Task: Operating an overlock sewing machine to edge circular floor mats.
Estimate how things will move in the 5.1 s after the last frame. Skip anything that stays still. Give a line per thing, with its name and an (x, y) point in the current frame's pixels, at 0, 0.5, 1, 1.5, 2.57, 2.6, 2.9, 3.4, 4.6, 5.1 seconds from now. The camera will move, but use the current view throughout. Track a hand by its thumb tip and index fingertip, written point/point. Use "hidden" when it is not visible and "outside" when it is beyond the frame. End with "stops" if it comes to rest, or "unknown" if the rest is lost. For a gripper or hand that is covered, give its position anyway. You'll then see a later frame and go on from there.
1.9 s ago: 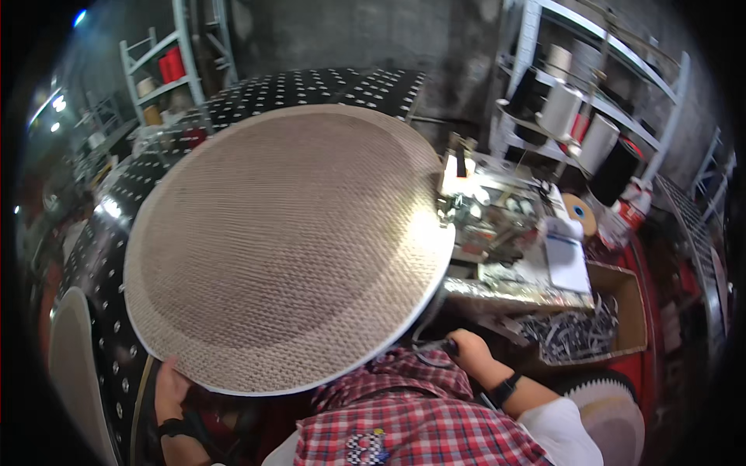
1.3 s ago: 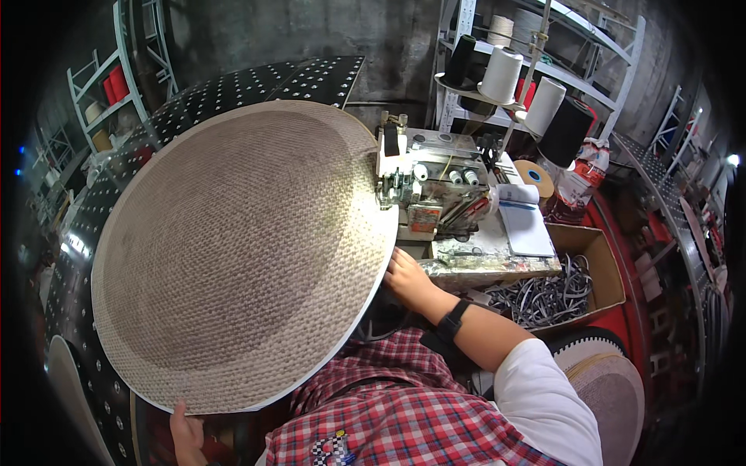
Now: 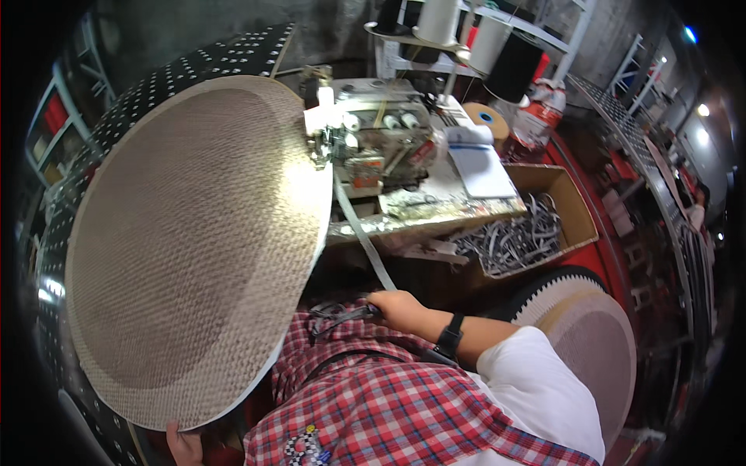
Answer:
round beige woven mat: (200, 245) (187, 246) (179, 253) (175, 257) (162, 271) (163, 271) (157, 272) (139, 287) (97, 327) (92, 339)
black thread snips: (372, 309) (368, 298) (364, 298) (362, 300) (309, 271) (310, 273) (330, 334) (351, 374) (252, 355) (246, 329)
bunch of gray edge trim strip: (347, 312) (344, 302) (336, 304) (332, 309) (319, 250) (320, 252) (306, 349) (315, 379) (270, 425) (263, 419)
left hand: (166, 420)/(167, 403) (170, 425)/(166, 402) (166, 432)/(165, 412) (154, 436)/(155, 418) (143, 448)/(144, 430) (145, 447)/(146, 430) (131, 438)/(135, 424) (155, 448)/(154, 430) (204, 438)/(222, 436) (203, 431)/(218, 426)
right hand: (374, 319)/(373, 307) (375, 305)/(365, 292) (370, 306)/(361, 295) (370, 308)/(359, 296) (317, 290)/(311, 283) (320, 293)/(316, 288) (336, 337)/(328, 328) (357, 385)/(347, 367) (222, 366)/(231, 359) (215, 339)/(220, 325)

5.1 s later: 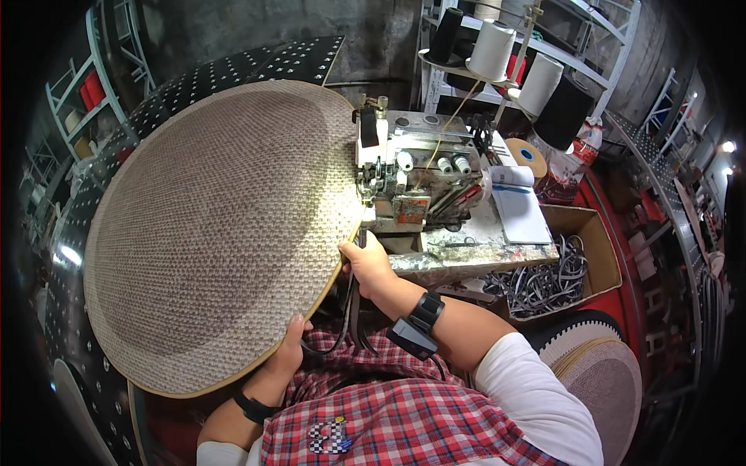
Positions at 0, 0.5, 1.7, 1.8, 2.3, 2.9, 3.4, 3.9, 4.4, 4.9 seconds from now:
round beige woven mat: (221, 231) (220, 219) (208, 211) (209, 211) (215, 213) (215, 213) (200, 214) (179, 257) (271, 270) (670, 317)
black thread snips: (361, 238) (345, 224) (364, 202) (341, 199) (341, 198) (342, 199) (321, 172) (250, 202) (397, 213) hidden
left hand: (296, 318)/(306, 320) (260, 292)/(264, 285) (319, 189)/(325, 183) (320, 190)/(325, 182) (323, 195)/(327, 186) (324, 197)/(328, 186) (299, 183)/(303, 174) (188, 354)/(198, 362) (118, 354)/(110, 341) (183, 293)/(204, 251)
right hand: (338, 241)/(341, 236) (337, 231)/(339, 234) (360, 206)/(355, 204) (353, 190)/(342, 204) (350, 189)/(337, 201) (348, 189)/(337, 202) (324, 172)/(331, 175) (247, 220)/(262, 200) (392, 232)/(401, 203) unknown

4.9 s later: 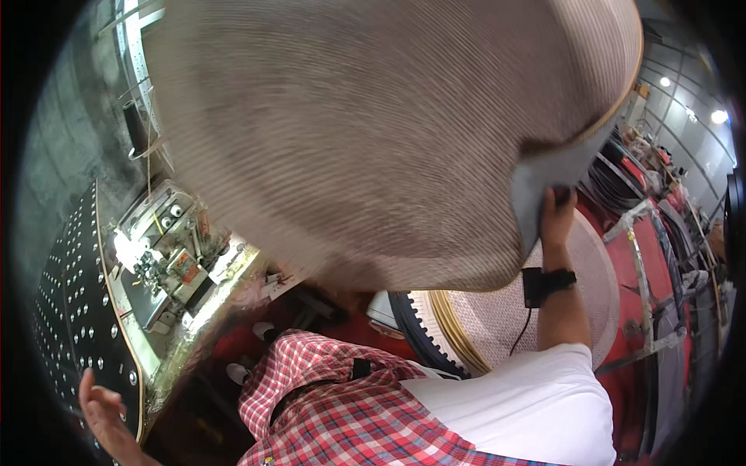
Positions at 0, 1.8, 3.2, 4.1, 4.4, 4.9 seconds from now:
round beige woven mat: (390, 134) hidden (512, 216) stops
round beige woven mat: hidden hidden (146, 435) (137, 420) stops
black thread snips: (561, 195) hidden hidden hidden (193, 305) (208, 330)
right hand: (548, 192)/(555, 190) (251, 298)/(256, 294) (186, 337)/(184, 346) (176, 310)/(170, 320) (185, 319)/(185, 323) (198, 344)/(202, 348)

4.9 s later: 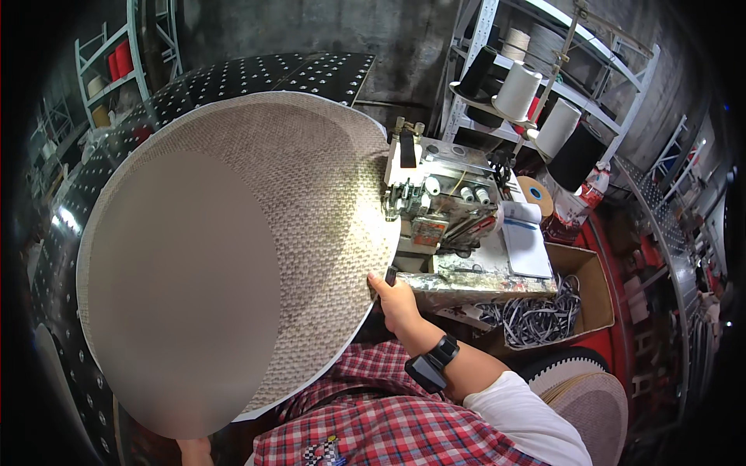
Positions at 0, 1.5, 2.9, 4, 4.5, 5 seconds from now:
round beige woven mat: (238, 254) (233, 262) (192, 320) (145, 376) (126, 401) (114, 421)
black thread snips: (390, 276) (380, 296) (343, 353) (311, 404) (286, 444) outside
left hand: (171, 403)/(178, 394) (169, 395)/(174, 386) (136, 430)/(141, 417) (132, 464)/(136, 454) outside unknown
right hand: (371, 275)/(366, 277) (363, 296)/(362, 306) (325, 355)/(327, 362) (293, 402)/(292, 404) (267, 440)/(268, 441) outside

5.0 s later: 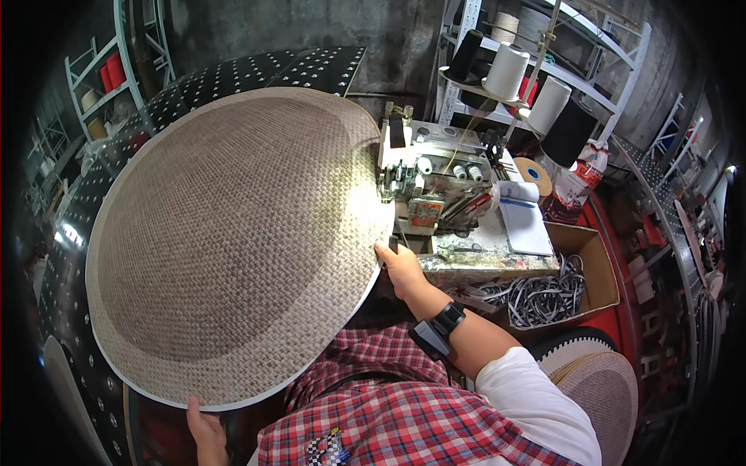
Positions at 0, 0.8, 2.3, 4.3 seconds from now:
round beige woven mat: (240, 245) (208, 274) (131, 347) (103, 438)
black thread snips: (393, 245) (372, 282) (317, 382) outside
left hand: (191, 399)/(194, 385) (135, 411)/(143, 398) unknown
right hand: (379, 243)/(375, 251) (357, 280)/(356, 294) (294, 382)/(294, 386) outside

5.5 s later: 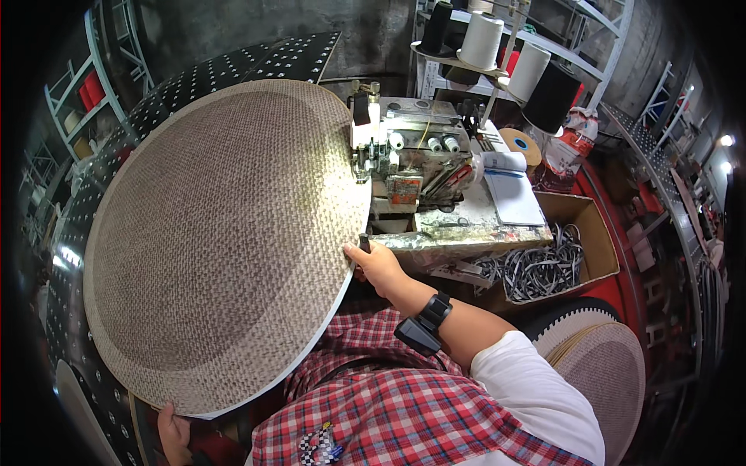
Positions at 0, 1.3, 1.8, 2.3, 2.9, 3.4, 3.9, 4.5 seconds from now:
round beige woven mat: (227, 242) (184, 317) (164, 348) (145, 387) (144, 415) (145, 436) (150, 446) (129, 455)
black thread snips: (365, 243) (322, 359) (320, 373) (295, 428) outside (264, 461) (254, 441) (275, 449)
left hand: (163, 403)/(171, 389) (147, 447)/(139, 430) outside/(176, 455) outside outside outside outside outside
right hand: (347, 245)/(349, 256) (299, 362)/(305, 372) (295, 376)/(301, 382) (272, 431)/(280, 432) outside (247, 460)/(250, 463) (241, 446)/(235, 434) (263, 457)/(270, 442)

